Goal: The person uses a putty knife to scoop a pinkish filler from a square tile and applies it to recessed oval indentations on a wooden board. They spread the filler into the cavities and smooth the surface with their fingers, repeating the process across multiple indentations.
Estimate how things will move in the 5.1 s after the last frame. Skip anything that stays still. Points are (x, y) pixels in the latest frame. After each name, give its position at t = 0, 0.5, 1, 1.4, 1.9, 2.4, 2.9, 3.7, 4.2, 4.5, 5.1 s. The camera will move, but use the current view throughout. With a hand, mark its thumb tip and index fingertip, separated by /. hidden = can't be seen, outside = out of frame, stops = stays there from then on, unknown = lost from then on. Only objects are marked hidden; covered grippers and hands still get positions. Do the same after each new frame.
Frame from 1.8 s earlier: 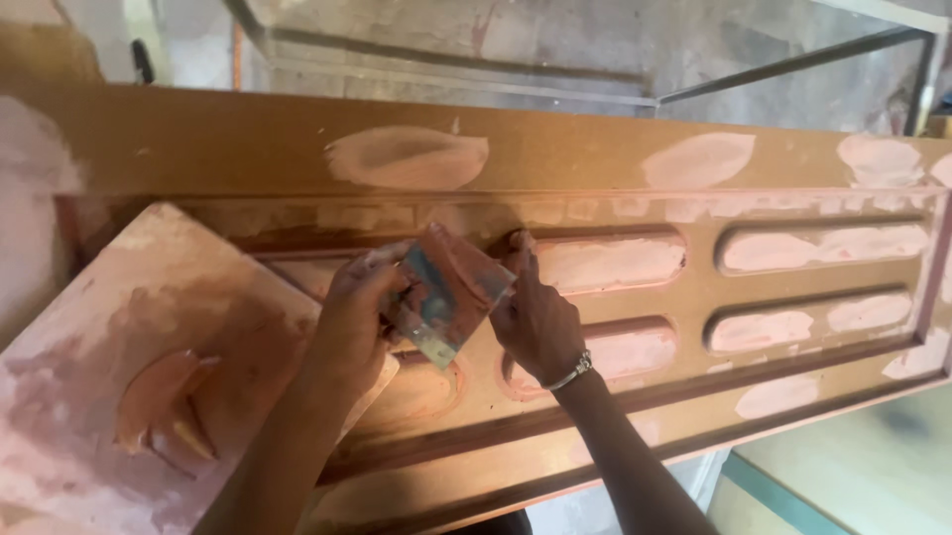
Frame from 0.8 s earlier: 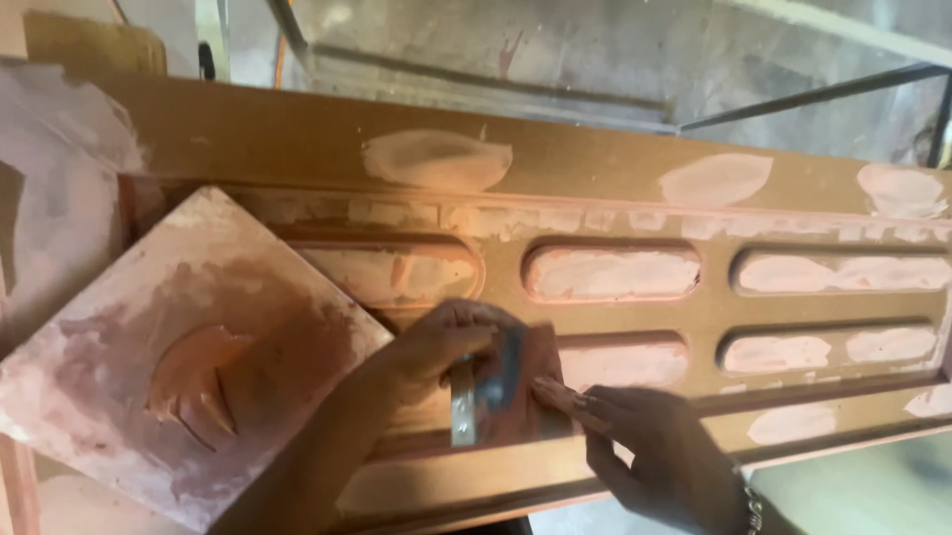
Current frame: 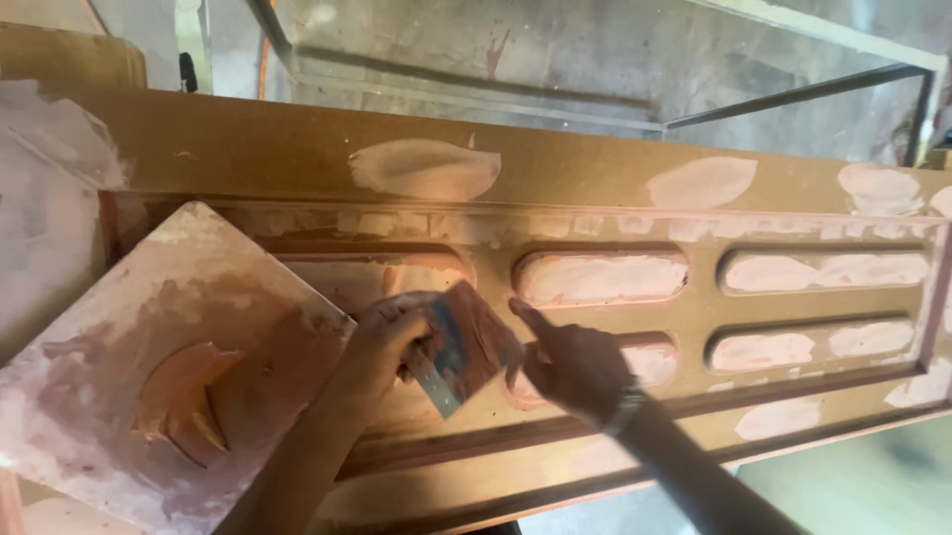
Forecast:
metal putty knife: (461, 348) (509, 392) (475, 389) (409, 368) (394, 373) (415, 371) (385, 364) (501, 383) (620, 417) (583, 386) (567, 400)
left hand: (430, 317)/(454, 311) (493, 344)/(520, 339) (448, 351)/(467, 333) (384, 350)/(407, 321) (352, 351)/(373, 328) (376, 343)/(401, 319) (341, 347)/(367, 315) (463, 373)/(477, 343) (594, 386)/(616, 362) (555, 367)/(567, 338) (539, 371)/(558, 351)
right hand: (527, 347)/(517, 282) (601, 423)/(568, 354) (546, 371)/(502, 336) (522, 343)/(486, 310) (481, 312)/(484, 248) (507, 302)/(512, 230) (456, 330)/(465, 252) (666, 285)/(626, 271) (719, 425)/(689, 406) (661, 311)/(665, 250) (658, 357)/(632, 353)

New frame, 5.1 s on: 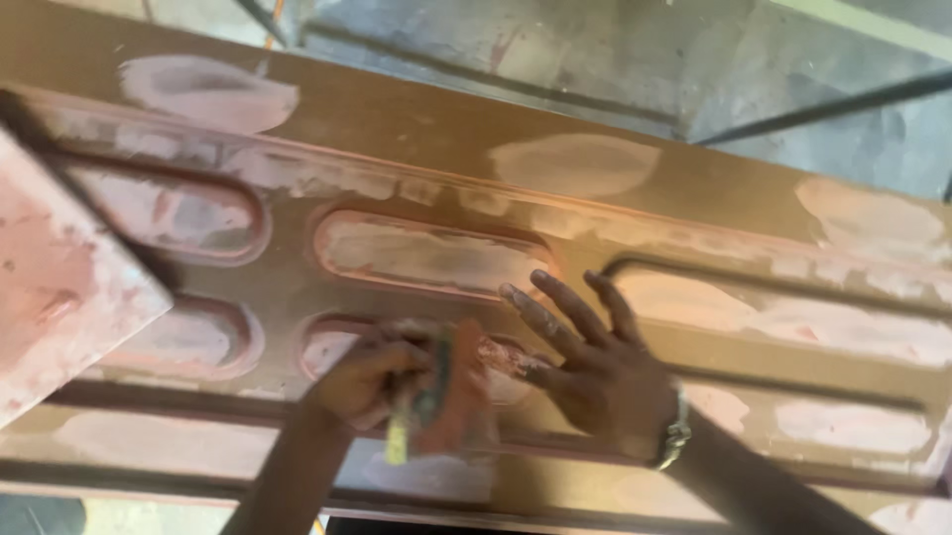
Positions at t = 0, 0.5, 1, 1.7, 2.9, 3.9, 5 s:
metal putty knife: (442, 392) (265, 299) (308, 307) (389, 346) (333, 309) (320, 305) (382, 356)
left hand: (417, 353)/(448, 339) (230, 275)/(264, 246) (273, 281)/(309, 258) (368, 319)/(397, 300) (325, 274)/(356, 271) (289, 284)/(321, 263) (363, 321)/(385, 308)
right hand: (542, 361)/(490, 337) (430, 256)/(401, 220) (501, 235)/(446, 215) (552, 335)/(565, 281) (475, 352)/(476, 338) (449, 324)/(406, 287) (587, 321)/(589, 269)

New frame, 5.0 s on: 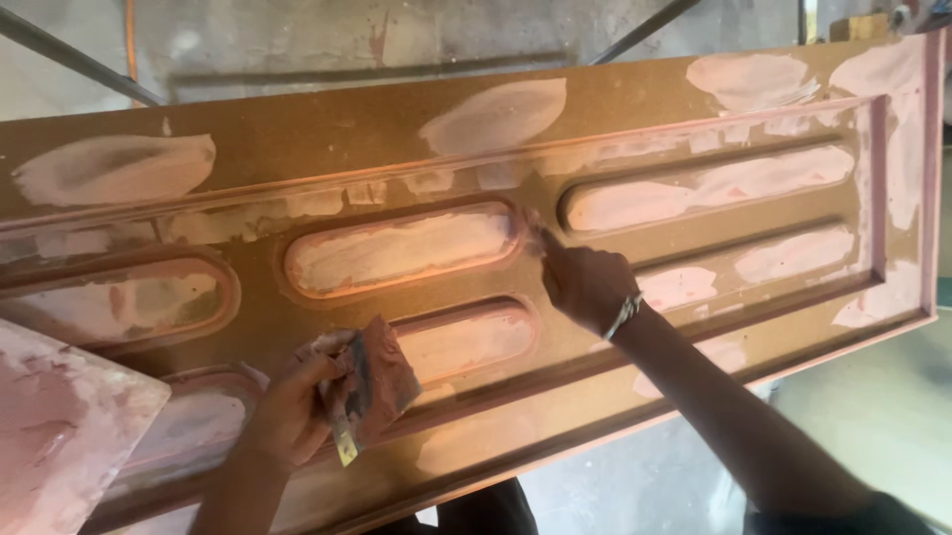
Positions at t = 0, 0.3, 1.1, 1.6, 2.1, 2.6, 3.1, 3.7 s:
metal putty knife: (372, 383) (355, 386) outside outside outside outside outside outside
left hand: (339, 359)/(356, 337) (317, 365)/(335, 341) outside outside outside outside outside outside
right hand: (553, 268)/(536, 218) (511, 290)/(519, 234) outside outside outside outside outside outside

